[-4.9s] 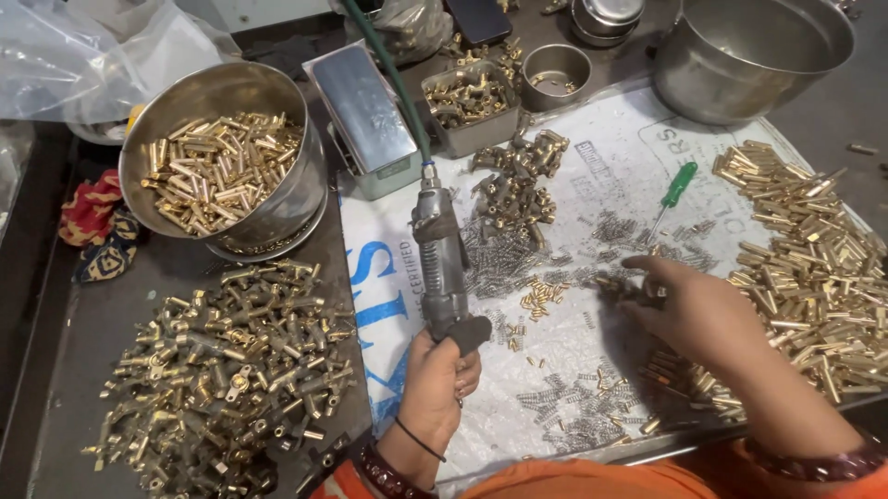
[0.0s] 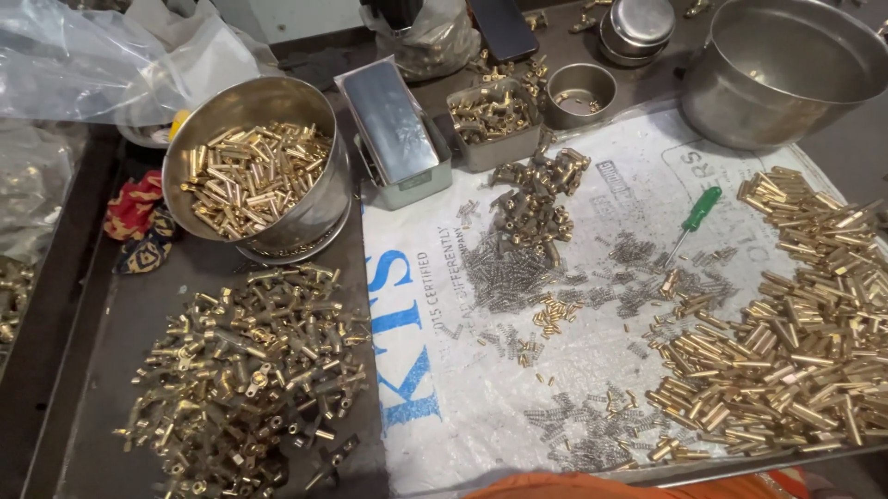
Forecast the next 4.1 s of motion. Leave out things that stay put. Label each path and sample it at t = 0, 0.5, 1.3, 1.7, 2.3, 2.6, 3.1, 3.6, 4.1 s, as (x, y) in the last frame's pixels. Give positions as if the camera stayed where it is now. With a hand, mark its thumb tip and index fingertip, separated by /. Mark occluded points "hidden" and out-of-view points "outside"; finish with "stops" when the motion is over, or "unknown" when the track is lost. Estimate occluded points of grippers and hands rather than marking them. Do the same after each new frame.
pile of brass tubes: (791, 340) (791, 340) (769, 321) (773, 320) (765, 311) (775, 300) (746, 314) (723, 328) (740, 320)

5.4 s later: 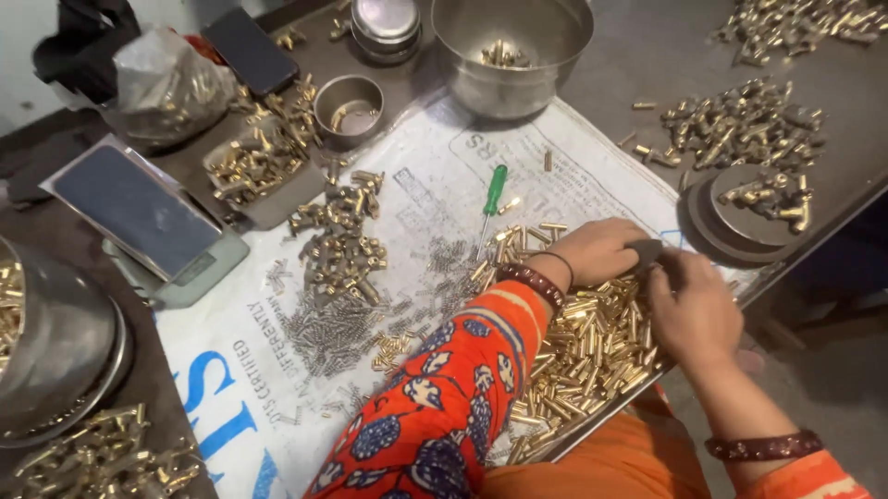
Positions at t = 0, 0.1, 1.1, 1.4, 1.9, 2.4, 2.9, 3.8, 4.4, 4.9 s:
pile of brass tubes: (590, 333) (579, 327) (580, 345) (573, 343) (581, 341) (581, 344) (581, 340) (578, 284) stops
left hand: (637, 252)/(647, 246) (625, 249)/(627, 248) (550, 269)/(558, 228) (547, 269)/(554, 226) (550, 273)/(548, 220) (543, 275)/(551, 224) (538, 276)/(557, 225) (342, 371)/(322, 335) (313, 444)/(272, 389) (364, 335)/(323, 296)
right hand: (655, 270)/(666, 254) (633, 271)/(645, 255) (615, 284)/(625, 260) (600, 236)/(601, 208) (581, 255)/(563, 239) (581, 250)/(566, 234) (590, 244)/(577, 231) (410, 314)/(392, 273) (418, 310)/(402, 269) (407, 308)/(401, 276)

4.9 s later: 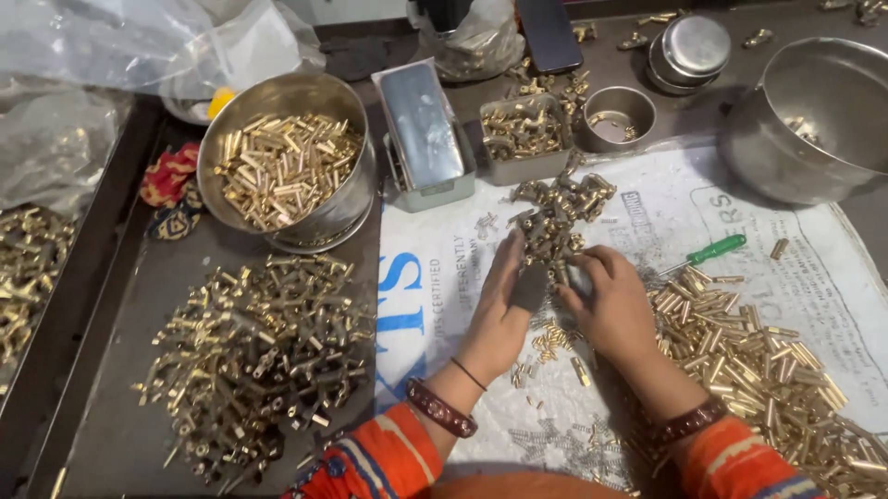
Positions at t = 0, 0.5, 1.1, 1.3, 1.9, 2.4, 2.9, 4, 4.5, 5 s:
brass valve fitting: (572, 277) (520, 309) (534, 323) (549, 343) (550, 367) (536, 353) (552, 374) (520, 370) (530, 373) (533, 388)
left hand: (529, 291)/(510, 242) (507, 348)/(504, 298) (518, 329)/(536, 309) (527, 342)/(553, 338) (532, 362)/(558, 351) (530, 363)/(549, 338) (545, 401)/(562, 375) (521, 334)/(540, 372) (521, 336)/(543, 360) (531, 356)/(548, 372)
right hand: (565, 292)/(575, 263) (548, 291)/(541, 277) (575, 280)/(566, 266) (580, 336)/(573, 318) (578, 371)/(570, 364) (589, 361)/(587, 345) (576, 365)/(567, 353) (593, 368)/(593, 357) (560, 373)/(554, 354) (553, 387)/(548, 370)

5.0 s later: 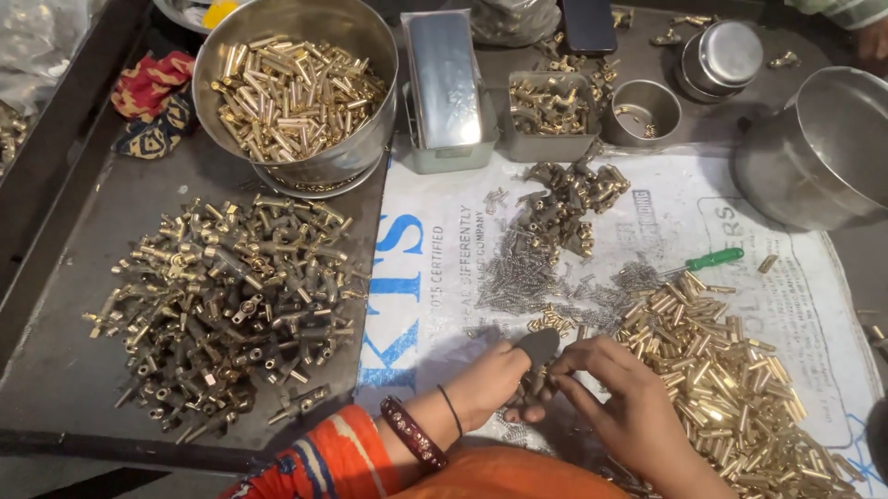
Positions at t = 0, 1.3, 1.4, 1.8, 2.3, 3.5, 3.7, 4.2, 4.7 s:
brass valve fitting: (534, 384) (522, 355) (516, 358) hidden hidden hidden hidden hidden hidden
brass valve fitting: hidden (592, 249) (588, 246) (538, 361) (530, 353) (535, 358) (512, 376) (501, 358) (502, 354)
left hand: (537, 351)/(552, 370) (528, 376)/(548, 346) (529, 372)/(548, 352) (540, 382)/(547, 365) (530, 383)/(550, 354) (528, 381)/(538, 369) (528, 356)/(541, 356) (507, 324)/(518, 357) (496, 324)/(517, 339)
right hand: (566, 387)/(563, 370) (596, 270)/(591, 257) (595, 267)/(592, 255) (559, 366)/(556, 351) (615, 357)/(601, 336) (558, 348)/(553, 337) (552, 363)/(548, 336) (521, 399)/(520, 385) (526, 350)/(523, 335)

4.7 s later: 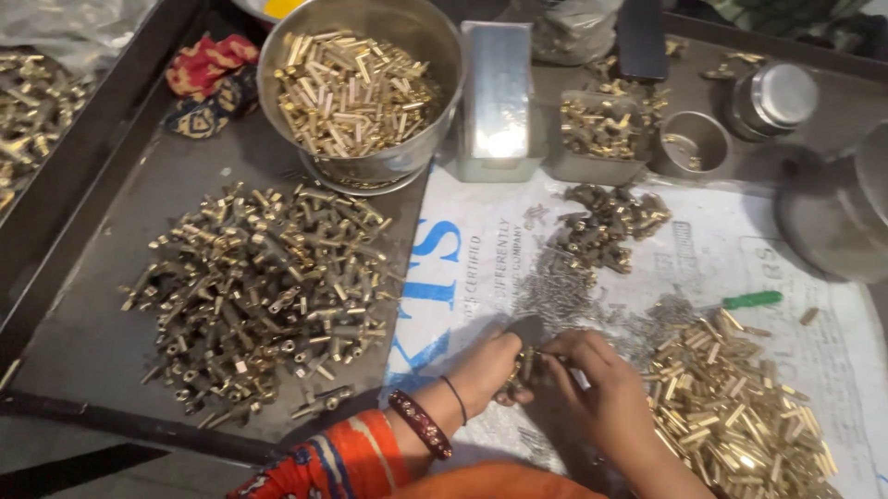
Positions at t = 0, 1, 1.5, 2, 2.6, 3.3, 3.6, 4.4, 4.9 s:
brass valve fitting: (523, 367) (512, 391) hidden hidden hidden hidden hidden hidden hidden
brass valve fitting: hidden (617, 264) (587, 343) (522, 354) (519, 344) (532, 377) (516, 356) (532, 397) (581, 403)
left hand: (520, 337)/(539, 355) (541, 358)/(554, 378) (536, 375)/(564, 354) (526, 364)/(532, 346) (517, 366)/(538, 345) (535, 399)/(546, 379) (531, 367)/(552, 355) (540, 416)/(556, 414) (580, 423)/(606, 407)
right hand: (551, 365)/(550, 350) (619, 273)/(629, 261) (602, 325)/(600, 311) (562, 393)/(561, 370) (539, 394)/(552, 366) (563, 392)/(561, 373) (691, 341)/(697, 325) (718, 344)/(720, 334) (623, 398)/(606, 384)

